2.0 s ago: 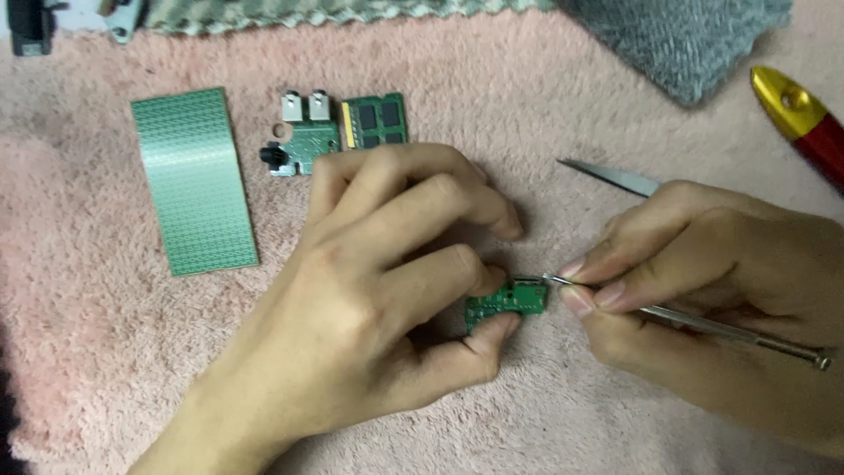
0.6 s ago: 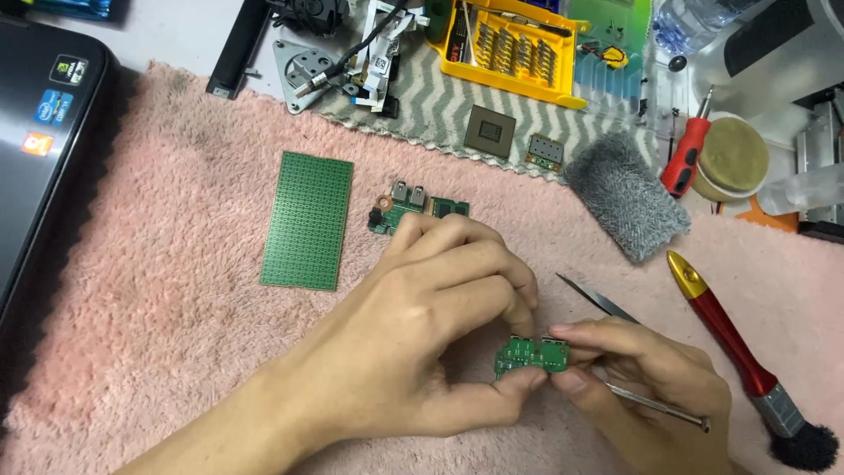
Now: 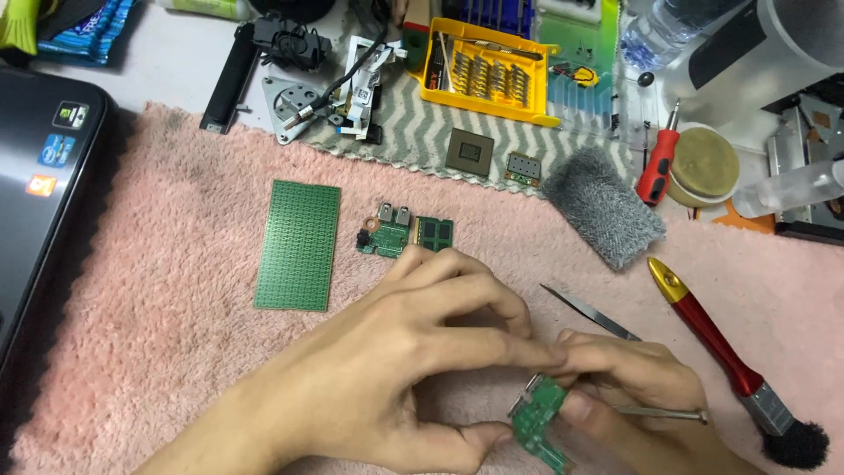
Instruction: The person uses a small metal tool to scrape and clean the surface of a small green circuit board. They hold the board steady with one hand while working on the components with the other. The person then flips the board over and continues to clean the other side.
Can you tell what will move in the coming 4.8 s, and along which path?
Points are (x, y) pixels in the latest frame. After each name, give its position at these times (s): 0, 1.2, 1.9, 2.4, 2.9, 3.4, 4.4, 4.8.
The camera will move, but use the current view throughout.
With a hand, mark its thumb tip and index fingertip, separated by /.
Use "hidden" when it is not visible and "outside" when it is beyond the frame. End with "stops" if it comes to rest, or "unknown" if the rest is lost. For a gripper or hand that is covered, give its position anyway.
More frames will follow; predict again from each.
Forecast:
small L-shaped green USB circuit board: (537, 417) (506, 397) (502, 392) stops
thin silver precision screwdriver: (640, 410) (608, 412) (584, 403) (579, 401) (580, 401) (588, 418) (580, 418) (595, 410)
left hand: (506, 447)/(565, 363) (482, 423)/(502, 364) (488, 415)/(492, 363) stops
right hand: (569, 403)/(541, 378) (558, 405)/(532, 389) (535, 399)/(527, 391) (529, 392)/(522, 390) (533, 398)/(519, 390) (537, 412)/(525, 413) (532, 407)/(519, 413) (540, 412)/(532, 410)

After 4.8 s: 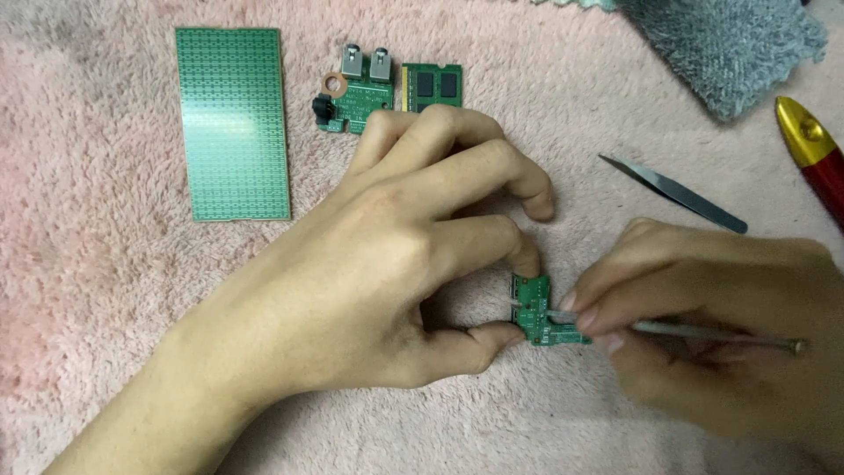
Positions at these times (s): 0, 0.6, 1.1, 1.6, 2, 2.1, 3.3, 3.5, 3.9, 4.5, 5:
small L-shaped green USB circuit board: (534, 314) (535, 315) (536, 316) (538, 323) (583, 319) (589, 310) (593, 296) (583, 296) (596, 303) (604, 321) (611, 323)
thin silver precision screwdriver: (675, 331) (661, 318) (657, 320) (710, 301) (761, 309) (825, 332) (756, 334) (749, 340) (731, 320) (739, 316) (766, 362)
left hand: (518, 342)/(522, 277) (514, 344)/(519, 279) (521, 346)/(526, 280) (516, 351)/(528, 283) (561, 349)/(572, 267) (559, 346)/(574, 255) (605, 378)/(588, 266) (598, 348)/(567, 282) (615, 372)/(597, 338) (634, 413)/(612, 381) (602, 450)/(641, 335)
right hand: (590, 332)/(580, 331) (587, 316)/(566, 311) (582, 320)/(564, 311) (633, 296)/(616, 297) (680, 302)/(624, 315) (717, 305)/(634, 312) (635, 314)/(630, 336) (621, 319)/(609, 334) (623, 296)/(589, 310) (628, 290)/(593, 310) (651, 318)/(636, 279)

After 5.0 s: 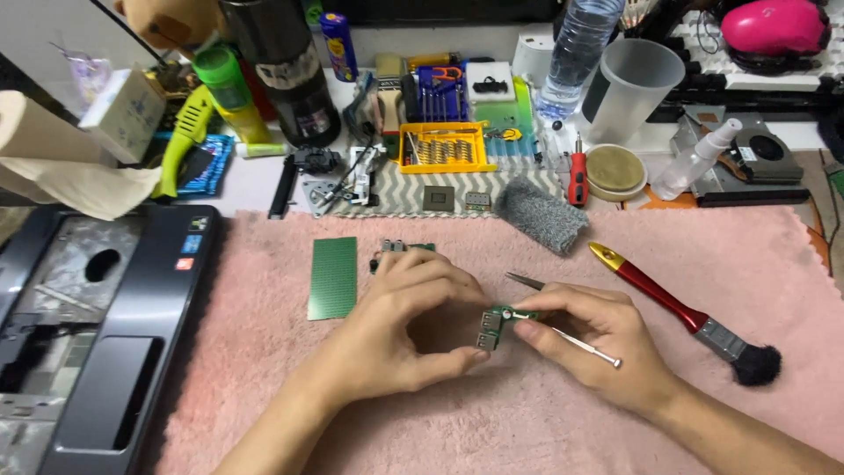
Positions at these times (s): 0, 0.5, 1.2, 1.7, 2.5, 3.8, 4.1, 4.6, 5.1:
small L-shaped green USB circuit board: (494, 323) (492, 324) (476, 310) (473, 303) (467, 309) (494, 324) (494, 326) (493, 324) (485, 334)
thin silver precision screwdriver: (574, 340) (607, 330) (586, 311) (573, 326) (515, 311) (546, 319) (545, 321) (543, 320) (544, 334)
left hand: (489, 362)/(491, 311) (485, 355)/(482, 317) (478, 342)/(473, 291) (471, 309)/(474, 302) (464, 299)/(468, 291) (468, 294)/(475, 297) (467, 295)/(477, 295) (468, 294)/(480, 285) (476, 330)/(475, 305)
right hand: (521, 329)/(511, 313) (553, 307)/(534, 291) (556, 315)/(541, 309) (556, 335)/(538, 314) (506, 351)/(495, 320) (536, 335)/(532, 343) (541, 341)/(529, 343) (536, 339)/(527, 342) (522, 341)/(518, 344)

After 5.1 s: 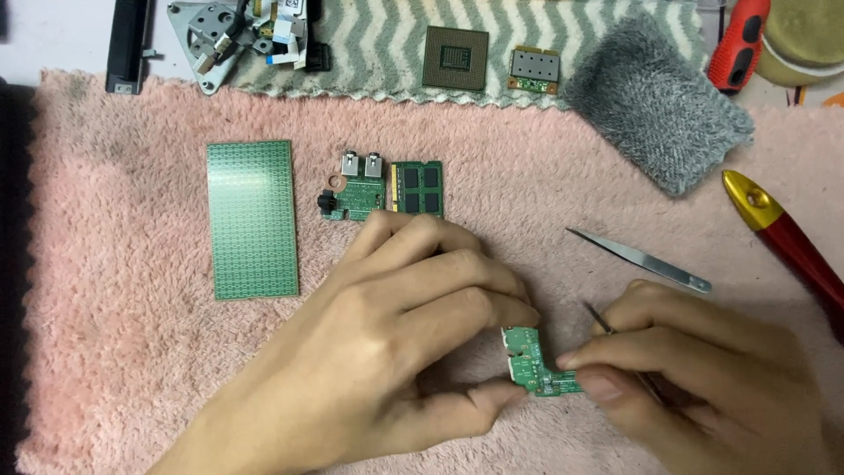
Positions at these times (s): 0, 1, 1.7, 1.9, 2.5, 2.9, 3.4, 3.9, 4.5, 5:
small L-shaped green USB circuit board: (530, 364) (531, 394) (515, 391) (511, 388) (509, 386) (514, 384) (518, 387) (520, 393) stops
thin silver precision screwdriver: (630, 360) (683, 279) (628, 399) (620, 401) (617, 411) (613, 407) stops
left hand: (529, 401)/(523, 322) (543, 369)/(495, 351) (505, 421)/(488, 352) (501, 410)/(478, 360) (492, 414)/(467, 371) (496, 428)/(467, 379) (518, 419)/(484, 363) (507, 431)/(481, 371) stops
right hand: (591, 372)/(574, 354) (676, 312)/(685, 269) (575, 385)/(549, 364) (568, 382)/(544, 364) (567, 370)/(531, 367) (568, 364)/(531, 363) (570, 368)/(522, 365) (560, 370)/(539, 365) stops

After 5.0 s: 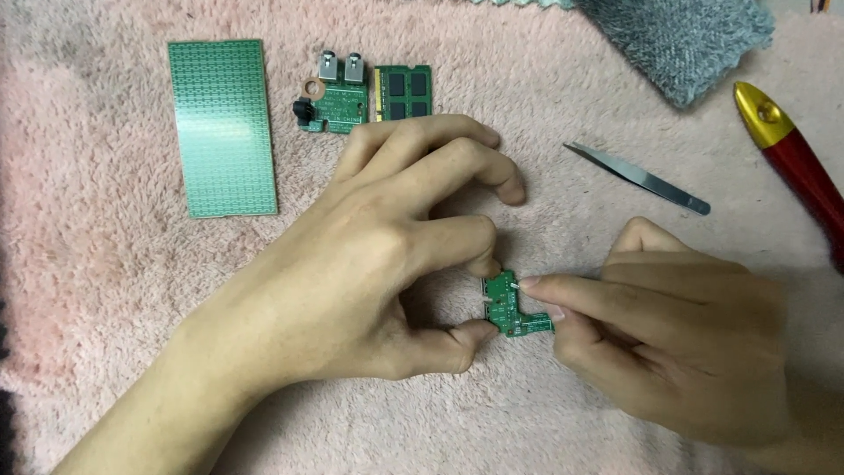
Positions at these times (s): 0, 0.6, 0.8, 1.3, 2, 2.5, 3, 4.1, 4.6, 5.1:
small L-shaped green USB circuit board: (506, 307) (504, 307) (505, 307) (508, 309) (513, 278) (497, 294) (506, 308) (494, 278) (500, 273) (502, 271)
thin silver precision screwdriver: (600, 323) (601, 323) (601, 322) (599, 325) (668, 248) (718, 266) (670, 225) (601, 312) (592, 322) (592, 328)
left hand: (491, 344)/(472, 281) (493, 340)/(467, 284) (491, 343)/(468, 285) (497, 345)/(469, 284) (479, 300)/(498, 259) (468, 364)/(497, 260) (459, 356)/(513, 284) (464, 332)/(471, 260) (480, 333)/(476, 255) (489, 335)/(480, 253)
right hand: (552, 286)/(527, 282) (555, 279)/(524, 285) (554, 279)/(525, 284) (555, 282)/(526, 283) (631, 245)/(630, 232) (655, 248)/(664, 164) (618, 245)/(588, 222) (527, 316)/(601, 313) (511, 324)/(559, 317) (512, 324)/(567, 325)

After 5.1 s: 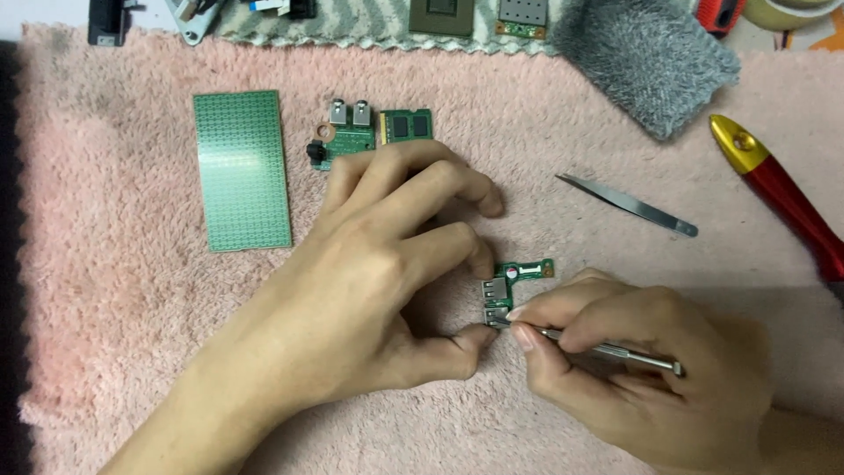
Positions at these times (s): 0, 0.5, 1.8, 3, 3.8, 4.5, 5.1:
thin silver precision screwdriver: (589, 344) (590, 343) (607, 311) (603, 310) (601, 308) (638, 288) (623, 288)
left hand: (493, 353)/(481, 275) (491, 354)/(480, 277) (487, 339)/(482, 276) (487, 341)/(480, 280) (490, 343)/(487, 277) (516, 394)/(470, 282) (513, 364)/(491, 278)
right hand: (514, 342)/(566, 341) (519, 348)/(571, 339) (538, 309)/(593, 311) (535, 309)/(588, 311) (533, 310)/(583, 302) (565, 285)/(624, 293) (549, 290)/(607, 284)

